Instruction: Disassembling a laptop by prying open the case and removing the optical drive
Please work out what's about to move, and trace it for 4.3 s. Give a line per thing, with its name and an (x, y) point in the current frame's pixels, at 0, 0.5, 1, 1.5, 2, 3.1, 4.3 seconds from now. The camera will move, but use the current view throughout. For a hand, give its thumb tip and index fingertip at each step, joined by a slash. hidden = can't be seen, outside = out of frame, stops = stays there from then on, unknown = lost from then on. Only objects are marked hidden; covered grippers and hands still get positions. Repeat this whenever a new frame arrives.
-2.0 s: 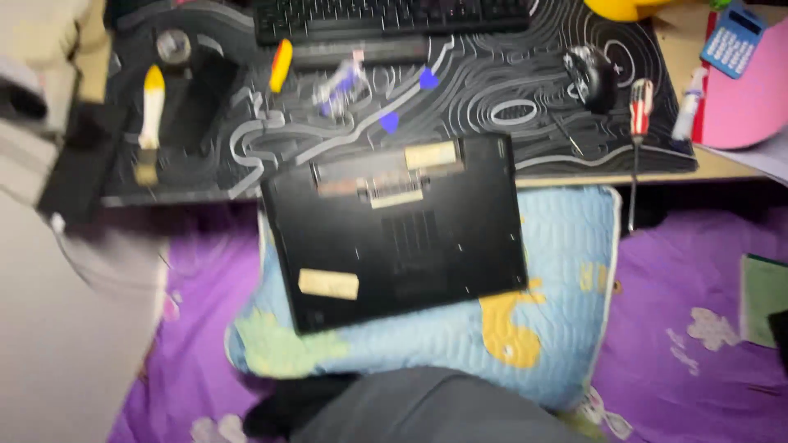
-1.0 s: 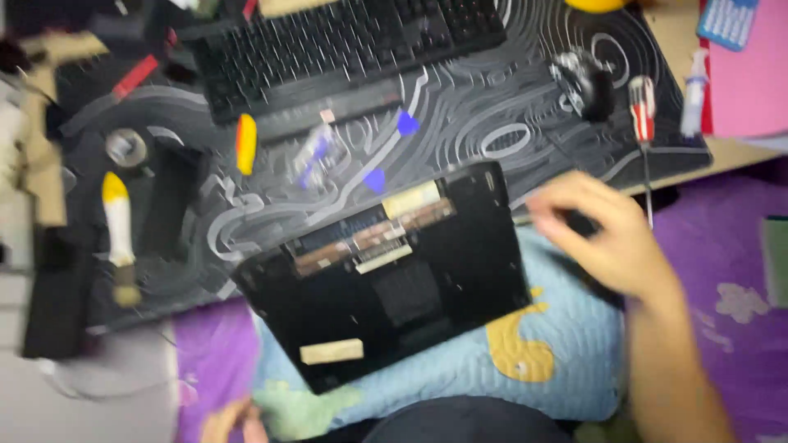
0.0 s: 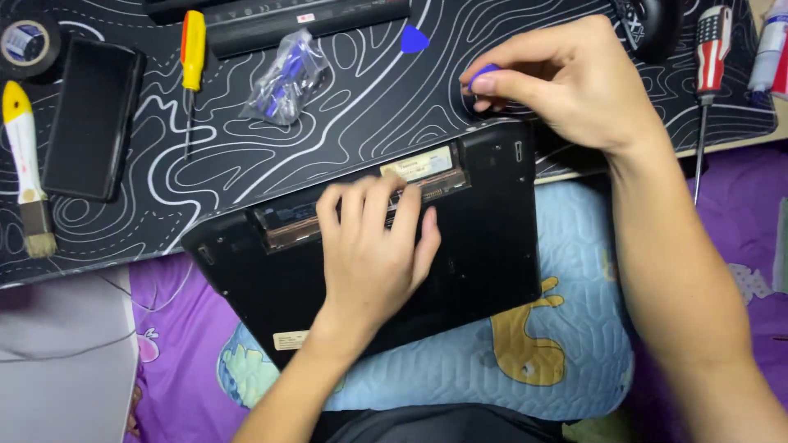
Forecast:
black laptop: (376, 244) (378, 247) (376, 248) (370, 251) (368, 250) (376, 247) (392, 247)
blue triangular pry pick: (484, 78) (341, 78) stops
blue triangular pry pick: (412, 41) (417, 44) (478, 70) (466, 126) (495, 128) (481, 115) (525, 122)
left hand: (431, 210)/(412, 191) (465, 200)/(455, 177) (496, 177)/(454, 130) (431, 156)/(409, 145) (427, 156)/(408, 154) (430, 144)/(416, 139) (519, 175)/(507, 133)
right hand: (467, 87)/(459, 79) (404, 61)/(405, 33) (477, 76)/(478, 74) (474, 130)/(472, 129) (504, 131)/(492, 123) (489, 120)/(488, 119) (524, 129)/(542, 134)

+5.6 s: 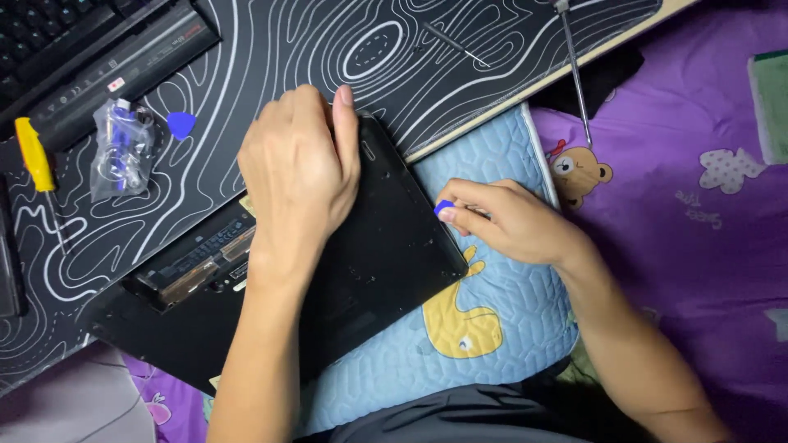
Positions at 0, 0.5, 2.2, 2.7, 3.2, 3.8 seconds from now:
black laptop: (295, 265) (282, 266) (259, 209) (265, 217) (268, 234) (276, 234)
blue triangular pry pick: (443, 209) (439, 196) (420, 52) stops
screwdriver with flag-pattern handle: (564, 10) (564, 10) (564, 10) (564, 10) outside outside
left hand: (342, 95)/(319, 136) (339, 119)/(289, 137) (173, 9)/(167, 41) (195, 19)/(193, 54) (230, 32)/(232, 61) (240, 26)/(216, 46)
right hand: (444, 218)/(453, 224) (428, 202)/(438, 215) unknown

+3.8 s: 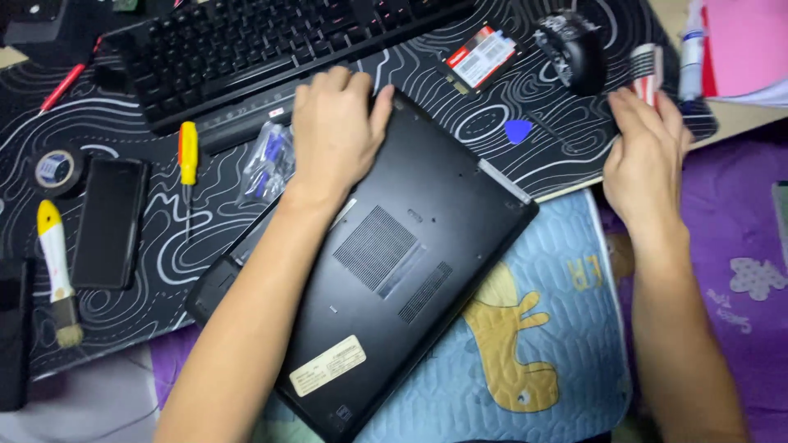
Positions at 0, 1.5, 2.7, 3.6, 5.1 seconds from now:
black laptop: (367, 256) (324, 226) (331, 224) (325, 223) (332, 217)
blue triangular pry pick: (518, 130) (518, 130) (518, 130) (517, 128) (359, 74)
screwdriver with flag-pattern handle: (648, 101) (641, 66) stops
left hand: (390, 86)/(364, 97) (431, 187)/(417, 150) (453, 141)/(436, 126) (391, 134)/(349, 128) (411, 162)/(346, 147)
right hand: (628, 141)/(614, 92) (471, 193)/(463, 154) (480, 189)/(485, 180) (515, 133)/(518, 112) (357, 76)/(344, 74)

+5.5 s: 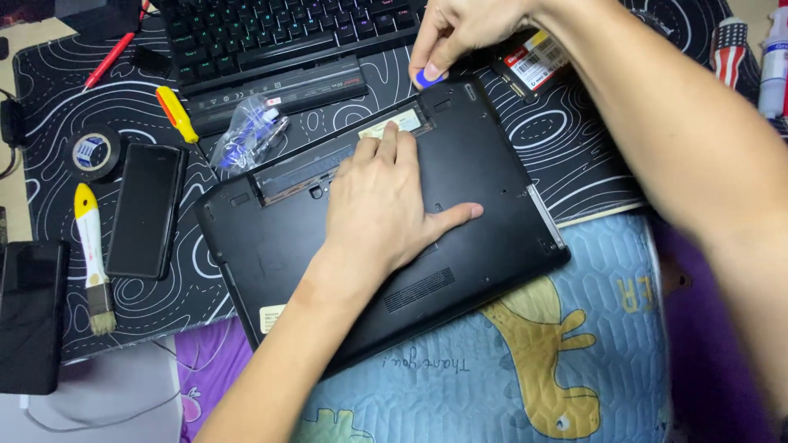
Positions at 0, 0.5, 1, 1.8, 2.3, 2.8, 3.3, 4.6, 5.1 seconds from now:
black laptop: (382, 221) (386, 224) (384, 224) (377, 230) (388, 229) (381, 231) (375, 231) (366, 211) (359, 211)
blue triangular pry pick: (428, 78) (446, 82) (462, 81) (537, 178) (534, 178) (544, 219) (559, 254) (569, 214) (562, 230)
left hand: (482, 210)/(406, 133) (488, 167)/(419, 135) (482, 113)/(433, 99) (450, 76)/(432, 104) (553, 136)/(516, 149) (545, 129)/(505, 150) (545, 122)/(499, 150) (512, 86)/(469, 110) (519, 90)/(472, 114)
right hand: (428, 80)/(413, 83) (445, 90)/(438, 90) (460, 83)/(464, 94) (532, 174)/(549, 195) (528, 166)/(529, 184) (539, 217)/(546, 236) (554, 253)/(549, 266) (567, 213)/(588, 231) (556, 230)/(590, 238)

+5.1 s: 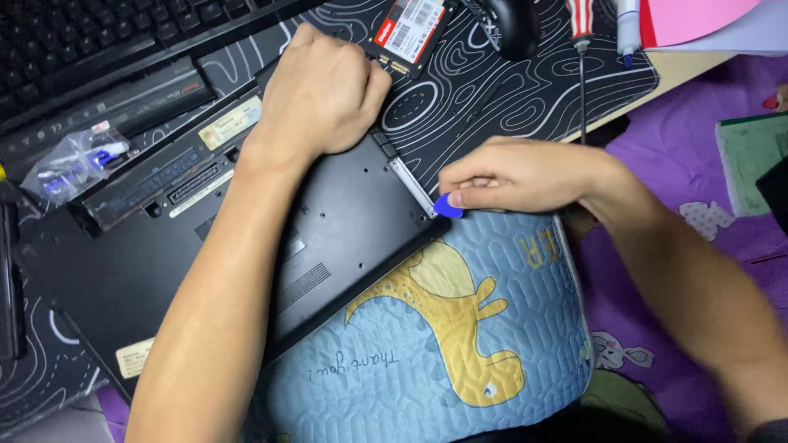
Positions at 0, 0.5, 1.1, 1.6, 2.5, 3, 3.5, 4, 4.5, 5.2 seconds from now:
black laptop: (240, 228) (239, 216) (246, 231) (244, 221) (254, 228) (248, 228) (255, 222) (253, 222) (282, 207) (294, 220)
blue triangular pry pick: (447, 206) (436, 241) (443, 235) (453, 199) (424, 244) (403, 252) (397, 255) (393, 252) (300, 332) (487, 176)
left hand: (380, 64)/(342, 98) (378, 55)/(339, 88) (432, 196)/(410, 204) (438, 182)/(411, 197) (441, 176)/(406, 199) (71, 215)/(62, 182) (67, 213)/(78, 194) (90, 213)/(70, 194) (135, 218)/(100, 197) (152, 221)/(131, 206)
right hand: (444, 206)/(480, 206) (441, 240)/(443, 254) (450, 229)/(450, 248) (460, 194)/(466, 216) (433, 244)/(430, 257) (409, 250)/(408, 271) (400, 256)/(399, 277) (396, 254)/(397, 277) (325, 345)/(315, 337) (488, 174)/(488, 200)

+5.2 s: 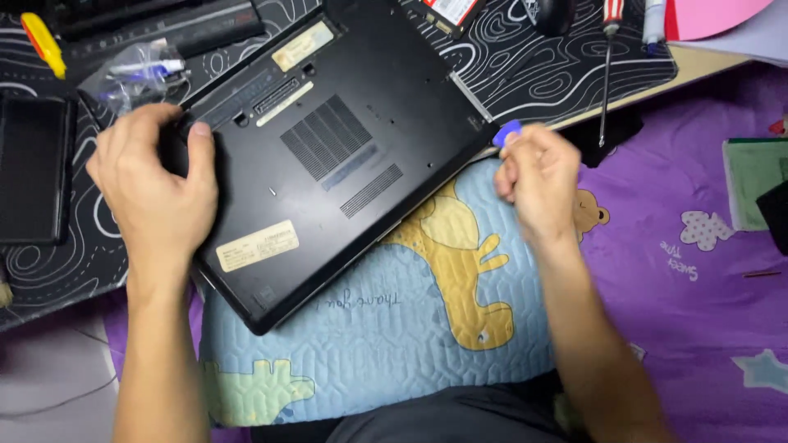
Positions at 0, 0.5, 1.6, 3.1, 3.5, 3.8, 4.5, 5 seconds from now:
black laptop: (323, 154) (323, 156) (335, 140) (324, 150) (319, 146) (315, 149) (316, 176) (306, 160)
blue triangular pry pick: (507, 133) (497, 108) (508, 140) (508, 181) (469, 206) (456, 216) (462, 220) (383, 257)
left hand: (198, 127)/(181, 112) (212, 133)/(184, 118) (500, 175)/(486, 136) (517, 118)/(478, 148) (503, 50)/(505, 124) (508, 43)/(511, 118) (309, 301)/(165, 246) (303, 302)/(236, 238)
right hand: (508, 131)/(505, 156) (500, 110)/(515, 134) (507, 148)/(524, 168) (500, 189)/(488, 209) (465, 208)/(466, 235) (450, 218)/(446, 244) (459, 215)/(447, 236) (383, 268)/(411, 295)

